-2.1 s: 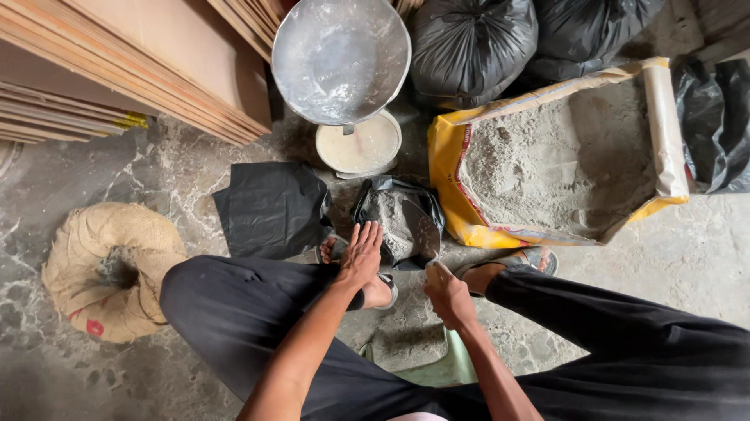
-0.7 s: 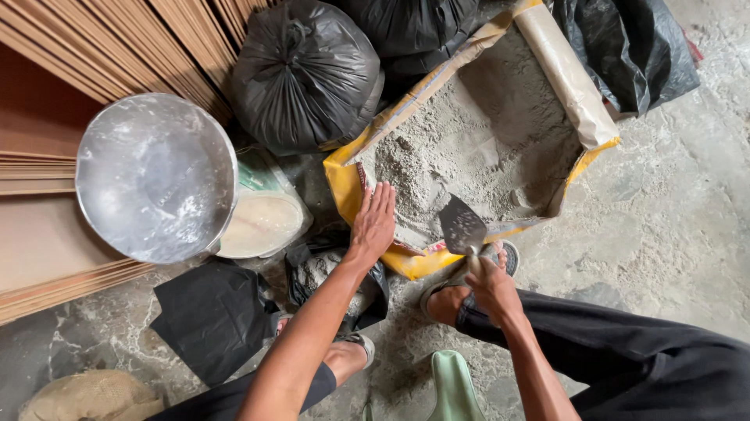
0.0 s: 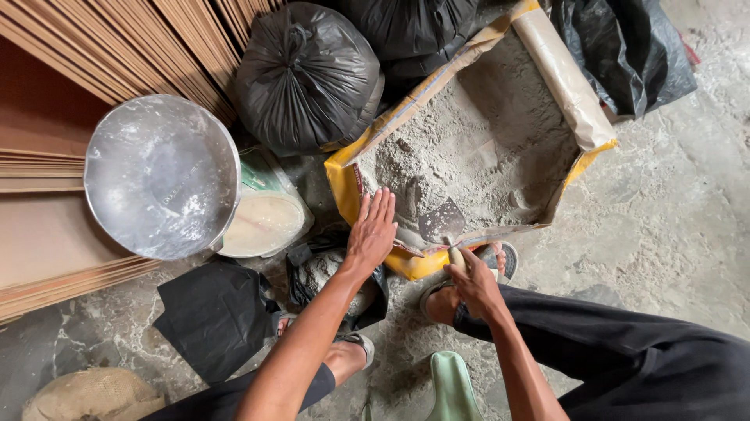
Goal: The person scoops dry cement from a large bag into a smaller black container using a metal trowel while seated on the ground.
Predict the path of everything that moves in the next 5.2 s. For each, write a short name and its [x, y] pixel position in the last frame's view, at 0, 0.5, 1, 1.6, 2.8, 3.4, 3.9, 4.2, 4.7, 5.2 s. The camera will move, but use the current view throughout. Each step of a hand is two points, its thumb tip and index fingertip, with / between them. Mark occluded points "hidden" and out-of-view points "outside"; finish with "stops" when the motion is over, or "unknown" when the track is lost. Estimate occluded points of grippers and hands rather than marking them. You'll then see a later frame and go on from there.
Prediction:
metal trowel with wooden handle: [445, 232] [446, 270] [374, 319] [353, 307] [347, 301] [348, 321] [352, 329] [334, 315] [352, 314] [339, 323]
left hand: [395, 225]/[392, 196] [383, 274]/[375, 242] [316, 320]/[307, 298] [324, 323]/[323, 318] [330, 329]/[316, 311] [331, 331]/[302, 303] stops
right hand: [442, 270]/[449, 255] [455, 318]/[457, 319] [398, 372]/[400, 345] [376, 354]/[362, 320] [386, 351]/[364, 318] [389, 378]/[372, 340] [368, 382]/[372, 345] [352, 365]/[345, 334] [366, 365]/[363, 333] [357, 376]/[351, 346]

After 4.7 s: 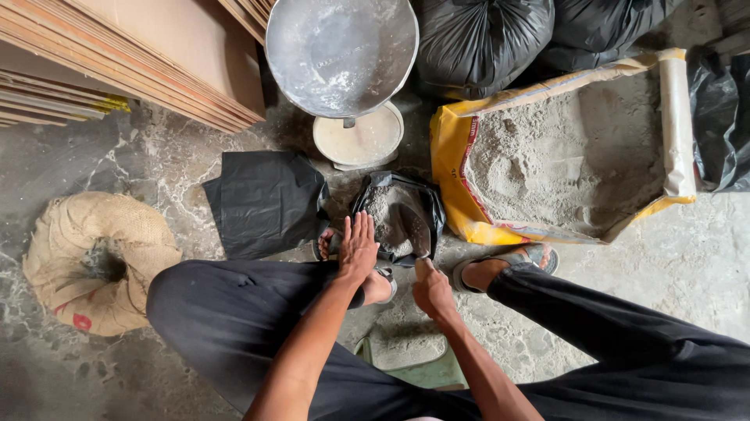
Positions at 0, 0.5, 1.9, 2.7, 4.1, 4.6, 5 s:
metal trowel with wooden handle: [418, 240] [410, 240] [554, 236] [510, 186] [512, 250] [429, 238] [432, 242]
left hand: [380, 245]/[370, 216] [381, 247]/[371, 219] [484, 181]/[492, 152] [495, 171]/[495, 142] [415, 247]/[409, 222] [388, 243]/[377, 221] [384, 244]/[375, 221]
right hand: [416, 286]/[419, 260] [411, 288]/[410, 264] [556, 291]/[548, 270] [509, 232]/[509, 227] [517, 304]/[521, 282] [443, 274]/[437, 265] [444, 297]/[444, 265]

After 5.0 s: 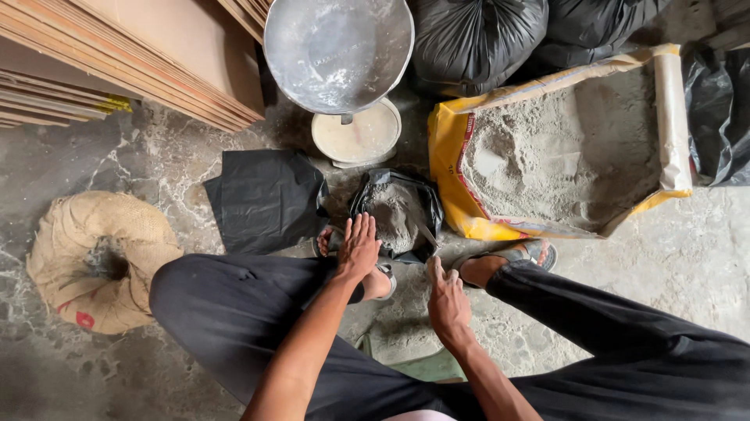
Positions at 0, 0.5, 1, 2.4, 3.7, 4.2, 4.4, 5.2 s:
metal trowel with wooden handle: [428, 239] [460, 266] [541, 227] [514, 182] [420, 242] [417, 235] [419, 233] [568, 206]
left hand: [381, 242]/[371, 219] [379, 221]/[376, 195] [483, 191]/[485, 164] [488, 185]/[488, 158] [376, 232]/[366, 205] [374, 240]/[367, 213] [378, 237]/[372, 209] [504, 198]/[510, 172]
right hand: [440, 294]/[439, 262] [464, 323]/[478, 293] [531, 268]/[545, 253] [506, 219]/[516, 206] [440, 285]/[442, 263] [426, 282]/[423, 253] [430, 276]/[428, 250] [566, 262]/[575, 234]

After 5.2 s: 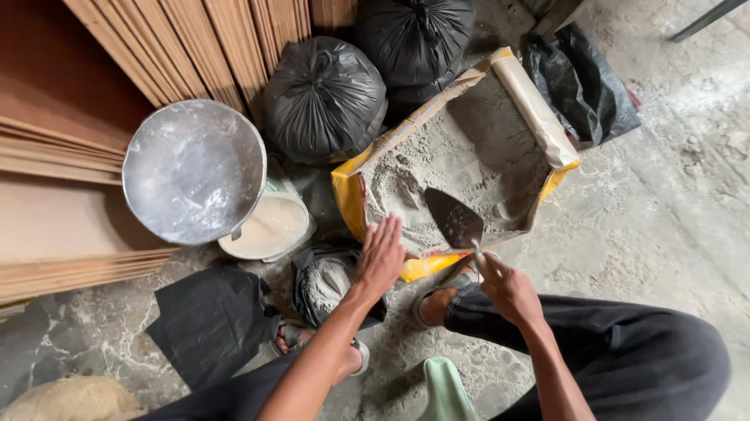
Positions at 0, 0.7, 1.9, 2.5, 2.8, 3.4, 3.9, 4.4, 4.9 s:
metal trowel with wooden handle: [464, 230] [439, 168] [428, 215] [428, 211] [442, 223] [395, 307] [352, 299] [347, 305] [358, 307]
left hand: [405, 247]/[400, 220] [393, 218]/[383, 192] [396, 216]/[383, 191] [399, 222]/[387, 197] [401, 241]/[391, 211] [328, 319]/[311, 299] [327, 328]/[313, 306] [322, 326]/[305, 305] [321, 322]/[304, 301]
right hand: [484, 285]/[483, 253] [464, 210]/[457, 188] [442, 254]/[444, 233] [442, 257]/[444, 235] [459, 276]/[458, 249] [431, 364]/[424, 323] [386, 343]/[366, 312] [383, 355]/[365, 325] [384, 356]/[376, 324]

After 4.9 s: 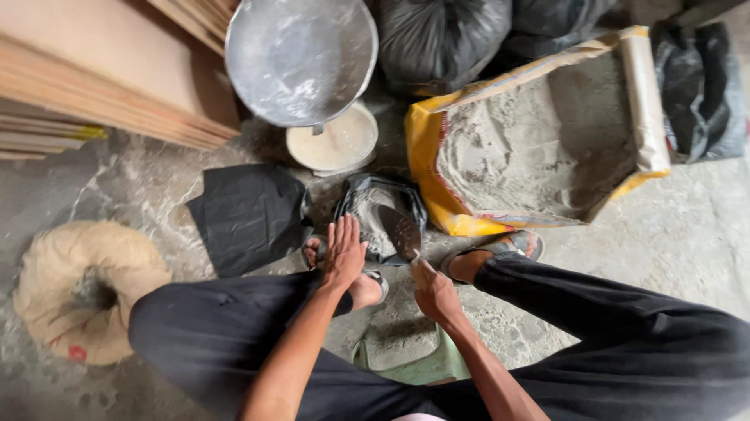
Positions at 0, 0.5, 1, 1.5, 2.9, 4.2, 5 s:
metal trowel with wooden handle: [407, 240] [499, 232] [530, 209] [500, 188] [467, 240] [407, 231] [492, 245]
left hand: [366, 244]/[355, 219] [425, 189]/[420, 160] [462, 184]/[463, 157] [466, 184]/[463, 155] [383, 231]/[374, 206] [366, 241]/[355, 216] [437, 183]/[434, 153]
right hand: [420, 291]/[418, 261] [511, 289]/[518, 260] [530, 257]/[528, 238] [497, 226]/[504, 210] [489, 298]/[490, 269] [424, 282]/[419, 249] [510, 295]/[508, 277]

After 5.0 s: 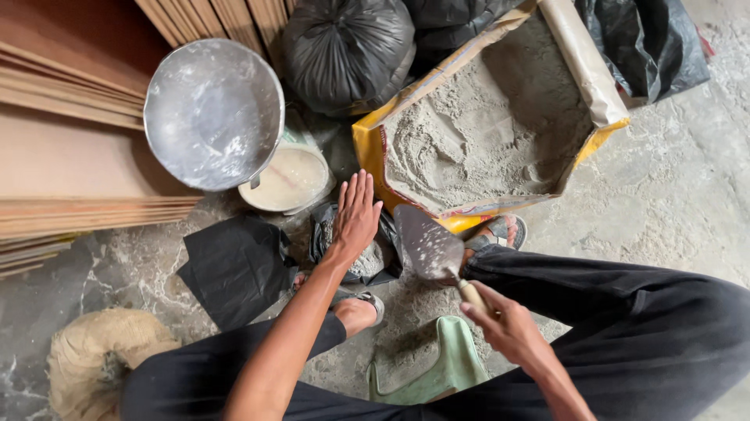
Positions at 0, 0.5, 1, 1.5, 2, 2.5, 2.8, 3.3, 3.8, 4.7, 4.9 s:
metal trowel with wooden handle: [439, 257] [490, 156] [502, 90] [472, 115] [457, 150] [508, 113] [454, 142] [431, 127] [441, 146] [437, 179] [442, 178]
left hand: [381, 203]/[370, 175] [412, 168]/[414, 144] [403, 132]/[405, 111] [406, 159]/[397, 126] [404, 169]/[393, 135] [405, 168]/[393, 136] [403, 168]/[389, 137] [402, 176]/[388, 144] [408, 181]/[393, 147] [406, 184]/[390, 151] [407, 180]/[392, 153]
right hand: [464, 307]/[464, 286] [493, 210]/[501, 185] [511, 144]/[509, 111] [499, 155]/[483, 126] [493, 196]/[475, 167] [513, 167]/[511, 133] [482, 191]/[465, 164] [464, 168]/[442, 144] [476, 185]/[456, 167] [454, 214]/[457, 198] [461, 218]/[463, 200]

